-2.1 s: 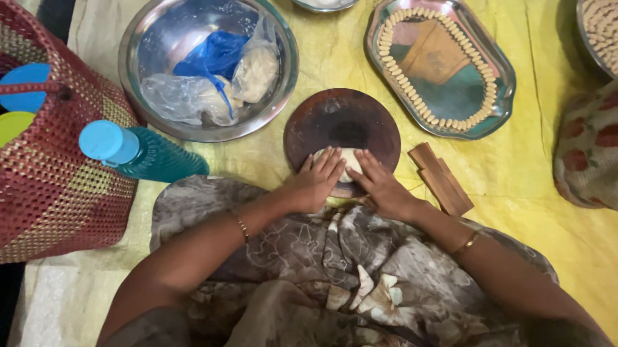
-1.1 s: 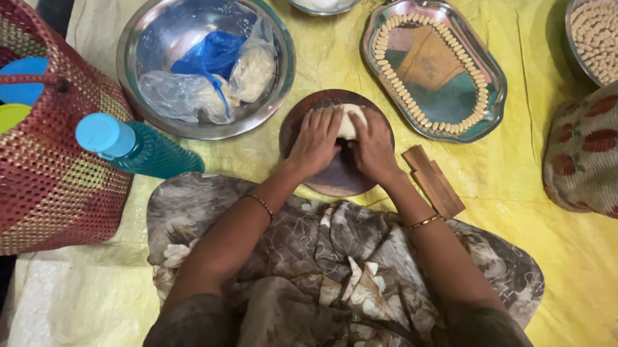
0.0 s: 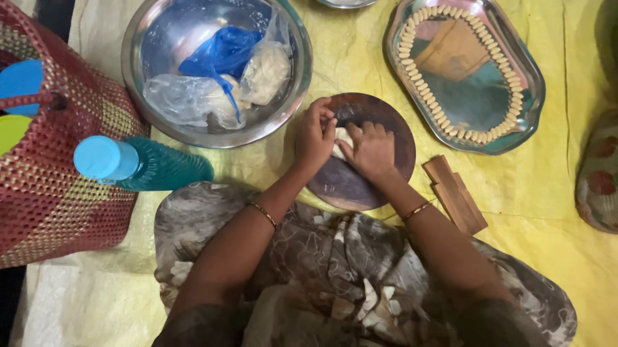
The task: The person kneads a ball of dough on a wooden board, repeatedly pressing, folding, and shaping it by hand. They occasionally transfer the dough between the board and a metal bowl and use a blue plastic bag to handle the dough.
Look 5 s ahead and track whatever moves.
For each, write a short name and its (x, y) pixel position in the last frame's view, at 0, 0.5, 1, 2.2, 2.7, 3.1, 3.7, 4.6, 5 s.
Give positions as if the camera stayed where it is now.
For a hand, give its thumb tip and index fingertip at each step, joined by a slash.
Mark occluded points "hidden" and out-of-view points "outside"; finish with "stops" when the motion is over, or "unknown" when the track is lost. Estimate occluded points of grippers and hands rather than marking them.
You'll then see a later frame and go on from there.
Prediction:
large lump of pale dough: (344, 143) (353, 149) (358, 151) (362, 153) (361, 148) (356, 176) (359, 151) (348, 214) (353, 201)
left hand: (333, 121)/(328, 100) (342, 136)/(333, 110) (370, 160)/(358, 124) (376, 158)/(354, 126) (367, 154)/(361, 112) (358, 209)/(365, 162) (365, 168)/(363, 146) (377, 218)/(378, 206) (375, 199)/(372, 184)
right hand: (338, 143)/(350, 128) (336, 165)/(350, 135) (366, 151)/(370, 132) (364, 155)/(376, 130) (361, 140)/(372, 109) (372, 196)/(376, 158) (392, 168)/(400, 139) (383, 198)/(366, 179) (386, 179)/(388, 175)

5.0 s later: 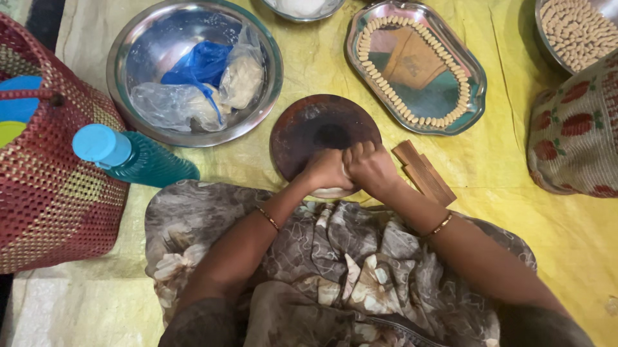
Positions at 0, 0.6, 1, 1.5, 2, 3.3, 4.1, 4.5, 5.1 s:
large lump of pale dough: (330, 187) (330, 150) (318, 142) (309, 119) (360, 146) (338, 152) (343, 154) (347, 155) (347, 159)
small piece of pale dough: hidden (346, 179) (346, 191) (345, 150) hidden (358, 144) hidden hidden hidden
left hand: (350, 184)/(345, 172) (342, 144)/(343, 142) (334, 136)/(336, 129) (290, 99)/(298, 90) (362, 151)/(351, 111) (328, 130)/(336, 102) (364, 158)/(346, 87) (356, 129)/(346, 97) (368, 157)/(364, 111)
right hand: (356, 162)/(357, 158) (339, 182)/(335, 182) (349, 204)/(342, 200) (326, 169)/(352, 128) (386, 119)/(369, 103) (343, 149)/(359, 121) (320, 183)/(348, 105) (321, 180)/(356, 101) (322, 184)/(354, 104)

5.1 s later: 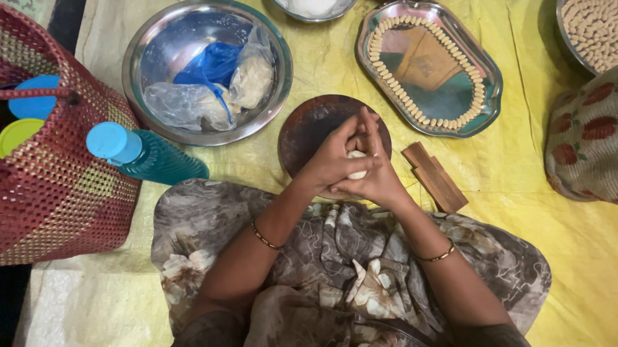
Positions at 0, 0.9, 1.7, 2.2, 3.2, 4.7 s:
large lump of pale dough: (356, 165) (353, 168) (359, 168) (376, 158) (346, 182) (299, 147)
left hand: (378, 163)/(375, 116) (367, 145)/(362, 115) (362, 161)/(371, 129) (367, 175)/(377, 119) (362, 197)/(366, 179) (322, 137)/(299, 127)
right hand: (331, 189)/(365, 110) (332, 194)/(363, 111) (338, 196)/(368, 109) (370, 160)/(398, 95) (359, 174)/(343, 156) (348, 190)/(352, 171)

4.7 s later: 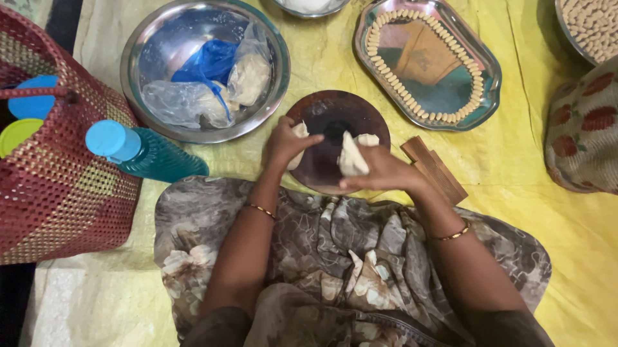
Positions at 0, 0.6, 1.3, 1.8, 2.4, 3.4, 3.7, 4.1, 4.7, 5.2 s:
large lump of pale dough: (297, 143) (319, 134) (381, 156) (383, 151) (360, 150) (324, 147) (364, 139) (342, 150) (332, 151) (338, 204)
small piece of pale dough: (351, 158) (342, 139) stops
left hand: (320, 132)/(297, 123) (310, 106)/(324, 108) (359, 152)/(372, 120) (348, 156)/(366, 120) (333, 143)/(348, 117) (305, 112)/(332, 112) (372, 151)/(373, 136) (352, 169)/(355, 129) (341, 164)/(348, 157) (358, 208)/(361, 197)
right hand: (346, 184)/(349, 165) (353, 123)/(353, 102) (406, 128)/(396, 108) (411, 115)/(402, 92) (390, 128)/(386, 104) (360, 146)/(346, 122) (387, 115)/(383, 94) (359, 147)/(356, 115) (366, 148)/(355, 132) (354, 189)/(345, 172)

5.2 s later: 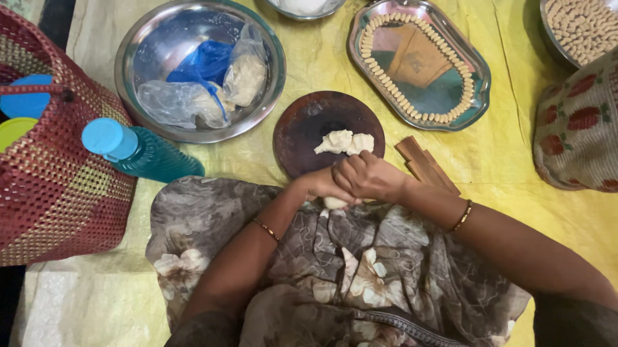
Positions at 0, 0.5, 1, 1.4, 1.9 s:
large lump of pale dough: (334, 198) (338, 152) (270, 112) (305, 115) (324, 170)
small piece of pale dough: hidden hidden (326, 206) (329, 153) hidden
left hand: (353, 202)/(356, 191) (338, 152)/(340, 150) (293, 108)/(276, 102) (305, 115)/(312, 111) (336, 176)/(338, 175)
right hand: (349, 182)/(340, 165) (351, 166)/(352, 161) (324, 223)/(319, 207) (342, 161)/(332, 141) (328, 178)/(319, 147)

